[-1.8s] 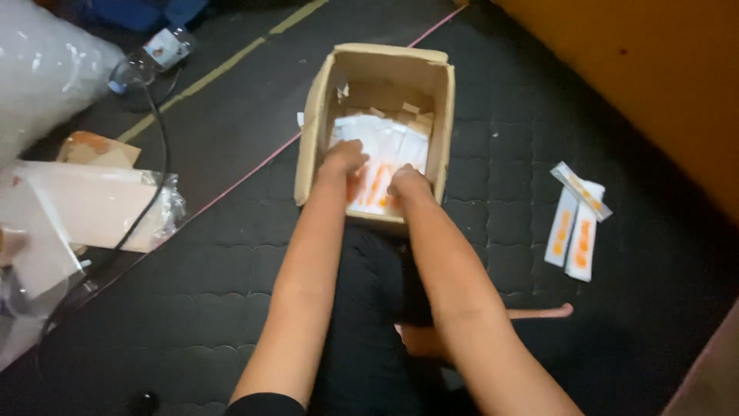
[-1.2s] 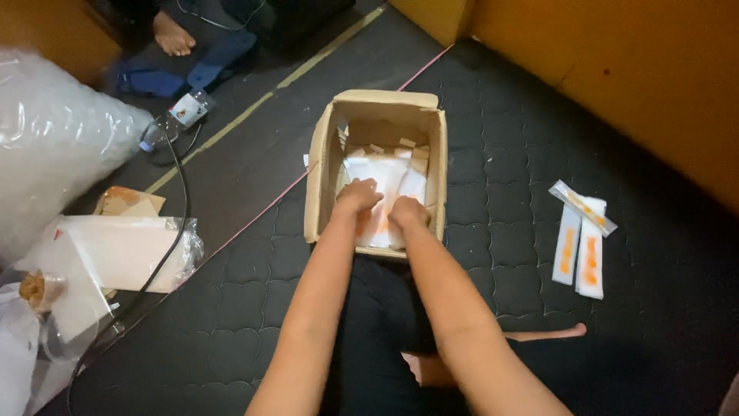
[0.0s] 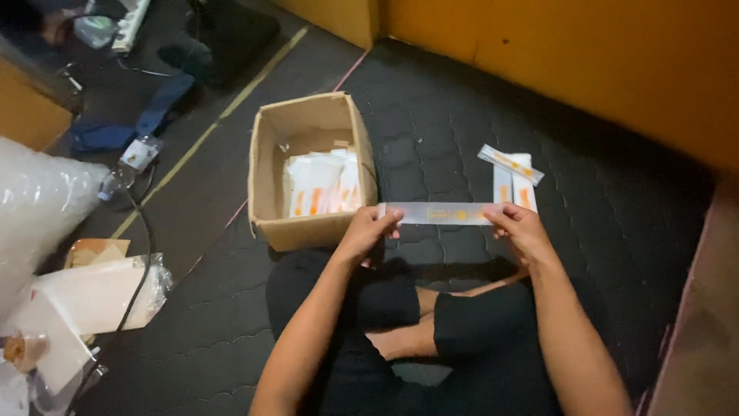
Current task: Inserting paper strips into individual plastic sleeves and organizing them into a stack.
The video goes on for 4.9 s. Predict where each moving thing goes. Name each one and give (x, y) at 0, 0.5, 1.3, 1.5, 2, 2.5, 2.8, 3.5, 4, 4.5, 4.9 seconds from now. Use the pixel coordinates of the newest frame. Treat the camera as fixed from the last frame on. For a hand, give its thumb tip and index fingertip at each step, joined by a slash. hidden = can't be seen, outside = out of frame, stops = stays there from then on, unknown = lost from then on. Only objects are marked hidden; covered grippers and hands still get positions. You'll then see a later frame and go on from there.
clear plastic sleeve with orange print: (440, 214) (452, 216) (450, 220) (451, 218) (452, 222) (456, 220) (464, 224) (457, 220) stops
left hand: (399, 214)/(399, 223) (404, 218)/(412, 217) (400, 220)/(405, 217) (402, 221)/(409, 210) (405, 223)/(397, 199) (409, 219)/(408, 213) (413, 223)/(412, 217) (407, 220)/(404, 214) stops
right hand: (485, 213)/(486, 212) (502, 210)/(502, 210) (499, 212)/(496, 214) (512, 203)/(499, 212) (495, 219)/(507, 209) (502, 217)/(508, 214) (465, 231)/(469, 229) (494, 213)/(497, 224) stops

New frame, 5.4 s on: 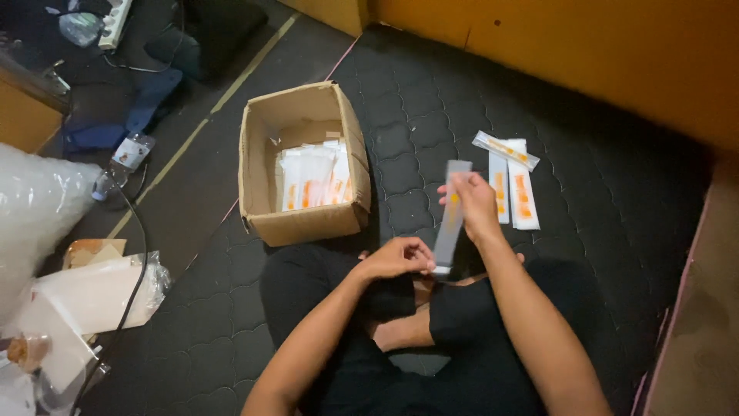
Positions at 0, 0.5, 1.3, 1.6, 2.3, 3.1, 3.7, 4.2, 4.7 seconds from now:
clear plastic sleeve with orange print: (451, 217) (436, 219) (429, 216) (428, 218) (433, 218) (432, 226) (452, 200) (449, 192) (448, 200)
left hand: (432, 267)/(433, 258) (430, 177)/(431, 183) (432, 160)/(429, 168) (427, 162)/(424, 174) (437, 156)/(435, 170) (439, 164)/(433, 178) (401, 176)/(403, 177) (393, 199)/(396, 194) (398, 203)/(402, 199)
right hand: (457, 176)/(456, 176) (428, 207)/(425, 206) (430, 249)/(422, 248) (431, 250)/(422, 250) (431, 253)/(422, 249) (426, 266)/(427, 263) (484, 224)/(488, 222) (485, 189)/(488, 188) (457, 199)/(458, 202)

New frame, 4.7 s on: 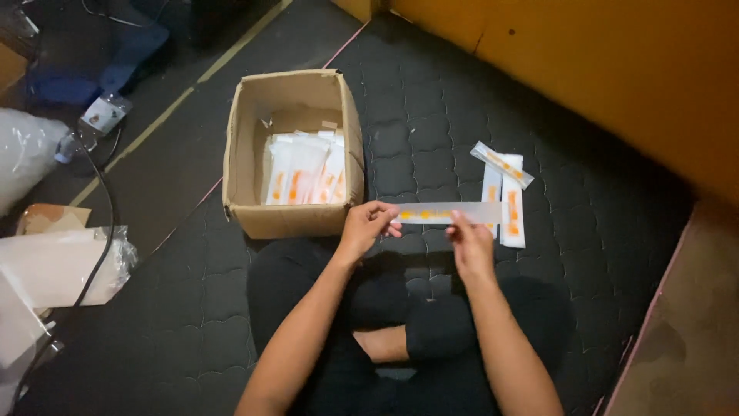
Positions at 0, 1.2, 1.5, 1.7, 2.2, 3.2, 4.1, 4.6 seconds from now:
clear plastic sleeve with orange print: (446, 214) (448, 211) (449, 211) (459, 226) (433, 232) (429, 213) (427, 215) (427, 206)
left hand: (395, 212)/(399, 208) (394, 212)/(396, 208) (395, 215)/(397, 213) (420, 258)/(423, 259) (435, 196)/(428, 209) (428, 172)/(422, 187) (428, 173)/(421, 187) (412, 168)/(408, 179)
right hand: (454, 214)/(455, 217) (486, 211)/(488, 213) (489, 210)/(490, 209) (493, 191)/(489, 186) (427, 205)/(426, 206) (426, 259)/(421, 257) (426, 259)/(419, 258) (451, 249)/(443, 244)

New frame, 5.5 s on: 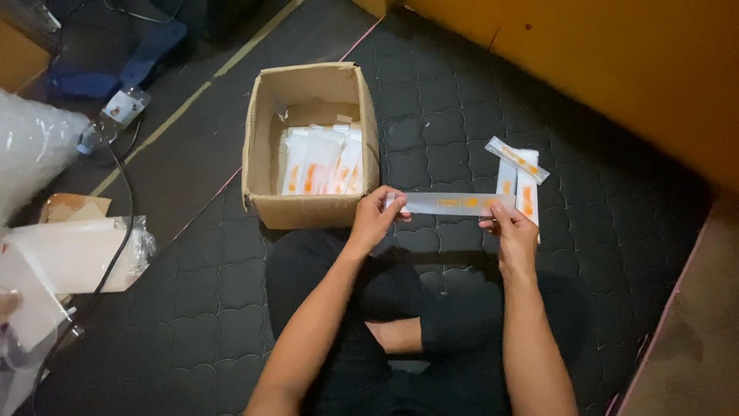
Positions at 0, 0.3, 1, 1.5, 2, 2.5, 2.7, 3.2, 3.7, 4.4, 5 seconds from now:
clear plastic sleeve with orange print: (450, 205) (450, 204) (464, 219) (454, 208) (451, 210) (450, 207) (452, 208) stops
left hand: (412, 201)/(413, 198) (412, 201)/(412, 199) (420, 214)/(421, 212) (411, 206)/(413, 203) (410, 204)/(411, 197) (403, 203)/(405, 199) (400, 198)/(410, 195) (397, 202)/(396, 201) (400, 204)/(400, 207) (395, 201)/(396, 202) (407, 218)/(408, 212)
right hand: (494, 203)/(489, 207) (494, 203)/(491, 208) (446, 216)/(449, 218) (491, 207)/(495, 210) (494, 211)/(496, 212) (495, 218)/(514, 205) (501, 216)/(502, 206) (501, 216)/(502, 211) (497, 215)/(502, 209) (496, 215)/(501, 209) (496, 210)/(495, 210)

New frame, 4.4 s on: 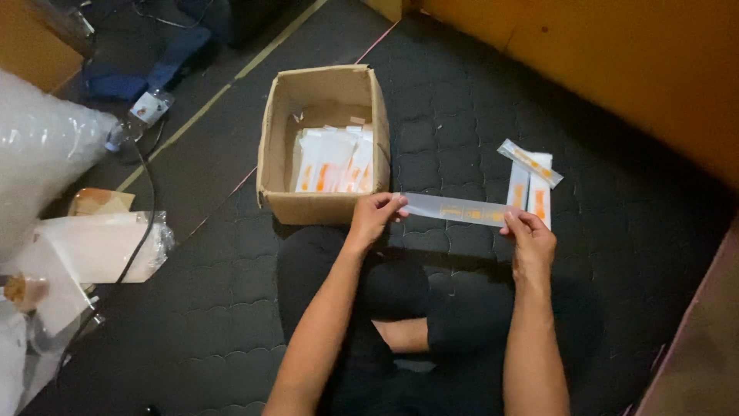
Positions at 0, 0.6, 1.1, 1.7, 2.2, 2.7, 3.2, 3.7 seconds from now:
clear plastic sleeve with orange print: (457, 210) (462, 213) (459, 246) (441, 213) (437, 218) (435, 226) (450, 211) (482, 198)
left hand: (406, 199)/(407, 200) (417, 216)/(419, 211) (456, 207)/(458, 200) (438, 160)/(438, 160) (443, 165)/(443, 162) (451, 173)/(451, 169) (442, 158)/(441, 155) (422, 202)/(424, 203)
right hand: (507, 215)/(513, 209) (507, 210)/(506, 210) (463, 203)/(464, 203) (439, 249)/(425, 256) (428, 256)/(414, 261) (420, 264)/(403, 267) (453, 254)/(437, 252) (522, 195)/(519, 197)

